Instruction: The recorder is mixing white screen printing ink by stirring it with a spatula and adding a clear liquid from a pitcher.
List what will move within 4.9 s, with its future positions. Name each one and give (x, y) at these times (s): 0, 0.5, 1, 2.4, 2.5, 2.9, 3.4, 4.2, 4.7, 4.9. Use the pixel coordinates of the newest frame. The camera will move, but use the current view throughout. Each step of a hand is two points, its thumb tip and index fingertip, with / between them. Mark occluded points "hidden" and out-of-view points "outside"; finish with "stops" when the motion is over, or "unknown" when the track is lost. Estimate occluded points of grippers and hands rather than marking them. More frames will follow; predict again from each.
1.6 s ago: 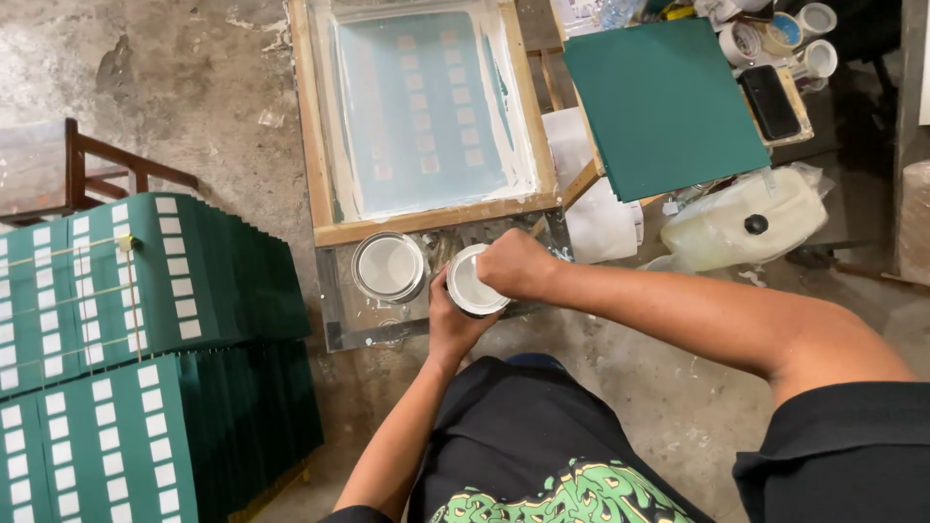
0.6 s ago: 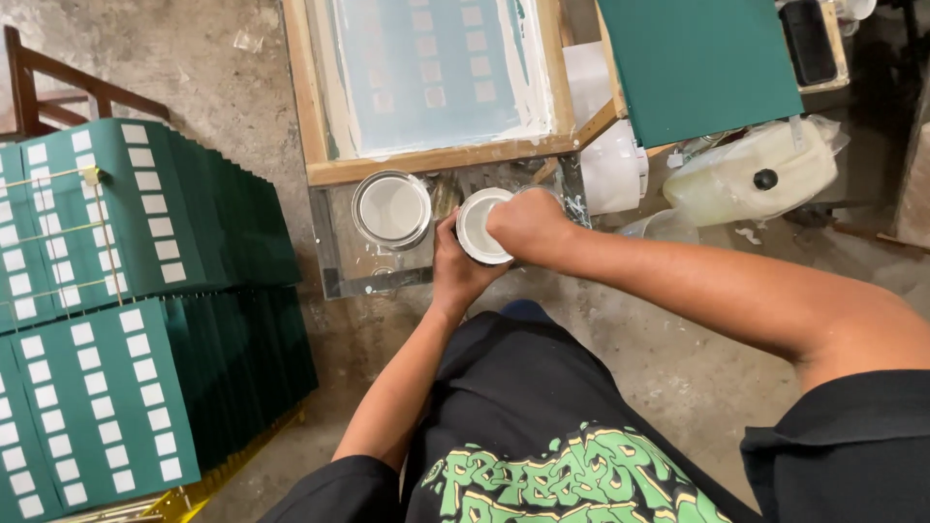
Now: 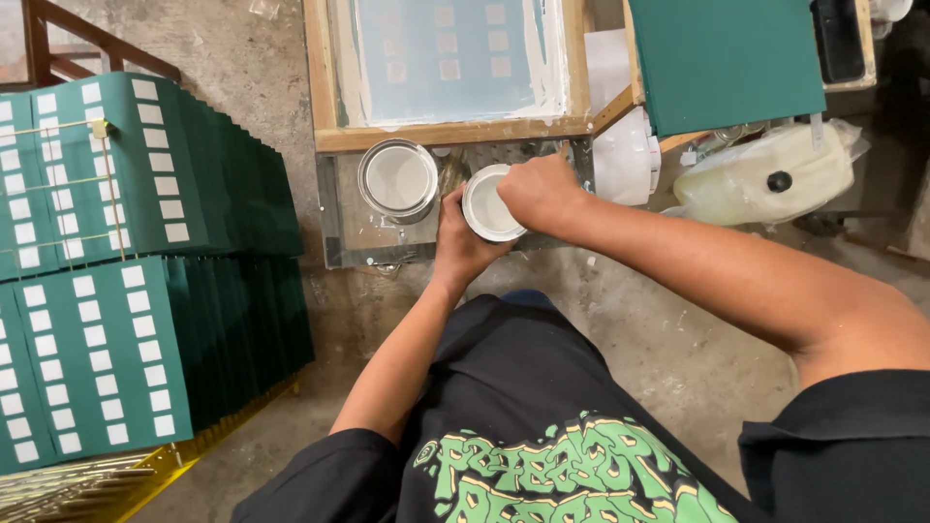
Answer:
right hand: (519, 199)/(523, 198) (524, 198)/(528, 200) (517, 206)/(522, 209) (506, 204)/(512, 204) (517, 201)/(523, 200) (513, 200)/(528, 200) (523, 219)/(529, 216) (514, 215)/(526, 214) (520, 222)/(525, 220) (515, 219)/(531, 215)

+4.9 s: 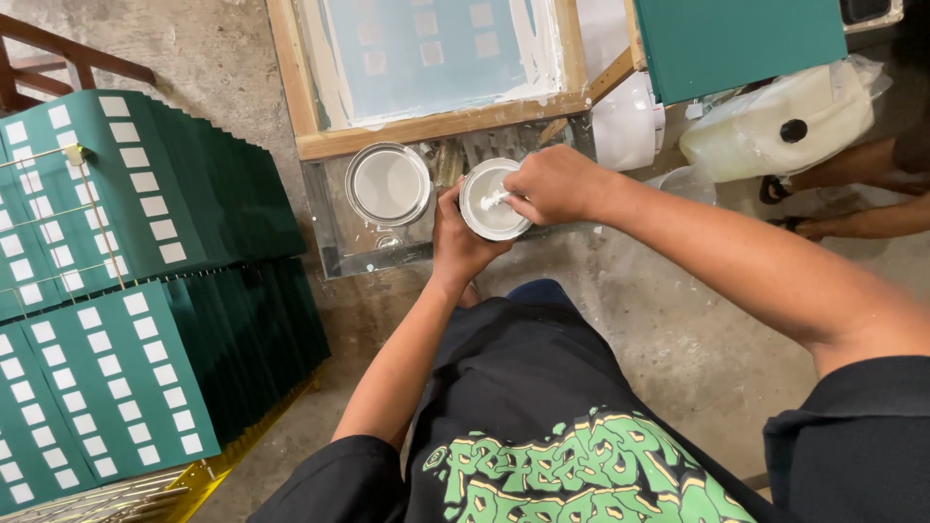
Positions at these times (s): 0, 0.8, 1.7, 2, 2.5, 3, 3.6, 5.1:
ink-covered spatula: (496, 199) (492, 182) (491, 193) (494, 201) (486, 197) (494, 185) (531, 159) (531, 159)
clear plastic pitcher: (683, 187) (683, 187) (683, 187) (683, 187) (683, 187) (683, 187) (683, 187) (647, 223)
right hand: (512, 204)/(529, 198) (511, 199)/(521, 197) (507, 199)/(525, 199) (510, 207)/(533, 200) (517, 202)/(524, 200) (519, 197)/(525, 195) (638, 195)/(655, 150) (657, 248)/(661, 251)

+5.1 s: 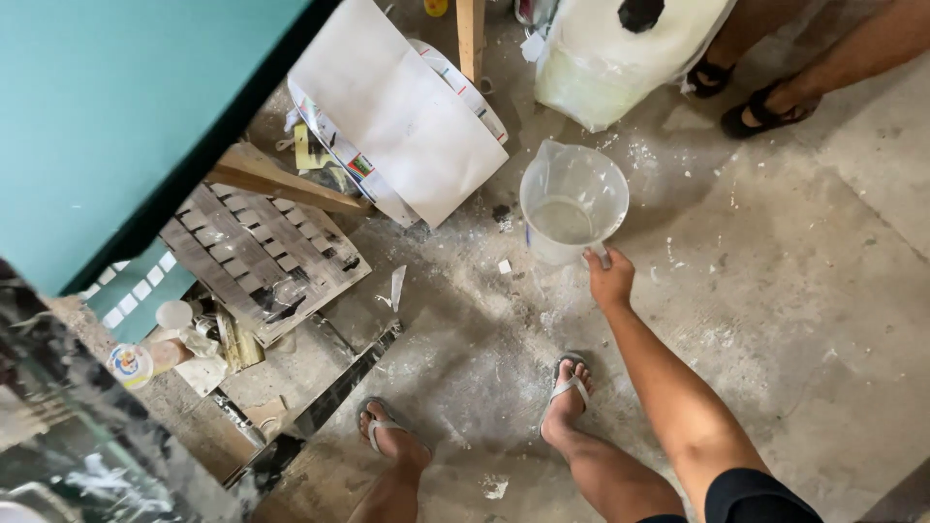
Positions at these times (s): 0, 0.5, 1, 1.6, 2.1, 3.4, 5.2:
clear plastic pitcher: (573, 202) (587, 297) (426, 443) (311, 518) (303, 517) outside (571, 212)
right hand: (588, 251)/(601, 245) (679, 354)/(676, 324) outside outside outside outside (602, 250)/(622, 244)

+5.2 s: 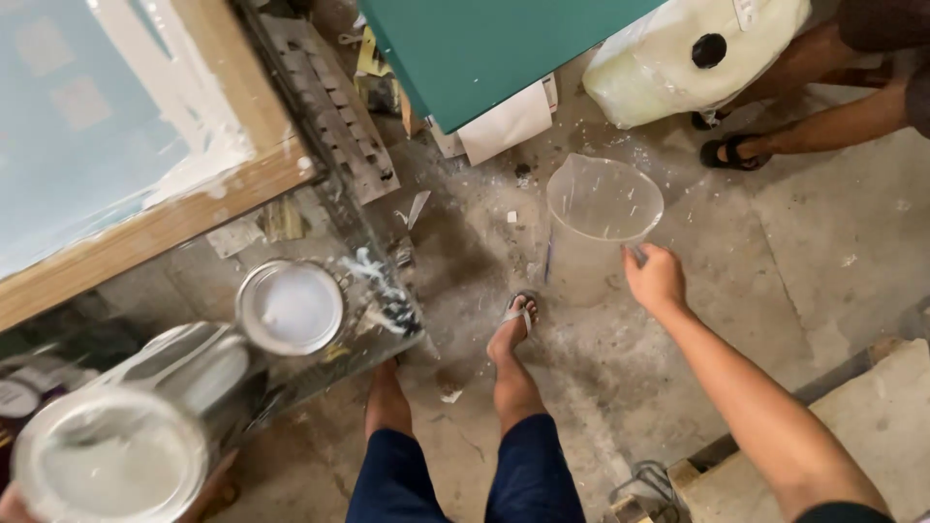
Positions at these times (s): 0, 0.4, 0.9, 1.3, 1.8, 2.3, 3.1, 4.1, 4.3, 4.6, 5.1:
metal can of white ink: (110, 456) hidden hidden hidden (232, 419) (225, 444) (200, 425) stops
ink-covered spatula: (185, 412) (185, 412) (185, 412) (185, 412) (185, 412) (185, 412) (212, 419) (208, 406) (204, 400) (187, 442) (179, 454)
clear plastic pitcher: (603, 211) (599, 177) (592, 180) (595, 173) stops
right hand: (624, 250)/(638, 251) (600, 217)/(607, 222) (593, 228)/(606, 226) (557, 237)/(566, 223) (431, 321)/(435, 294) (190, 504)/(170, 412) (246, 442)/(256, 430) (220, 435)/(249, 413) (214, 424)/(240, 405) (199, 462)/(221, 447) (188, 479)/(214, 461)

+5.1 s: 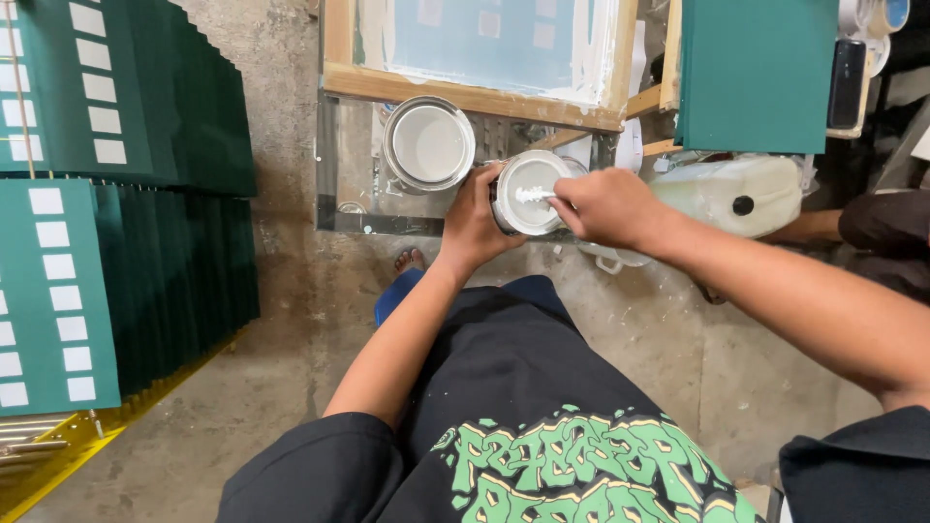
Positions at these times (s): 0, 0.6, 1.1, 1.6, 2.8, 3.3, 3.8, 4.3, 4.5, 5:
ink-covered spatula: (535, 195) (543, 174) (546, 171) (547, 191) (547, 180) (550, 178) (532, 180) (534, 177) (533, 195) (532, 186)
right hand: (553, 205)/(570, 204) (556, 196)/(573, 197) (564, 186)/(576, 184) (557, 194)/(573, 194) (557, 198)/(570, 203) (566, 192)/(579, 195) (556, 192)/(573, 195) (555, 197)/(567, 200) (549, 197)/(566, 195) (548, 194)/(564, 196)

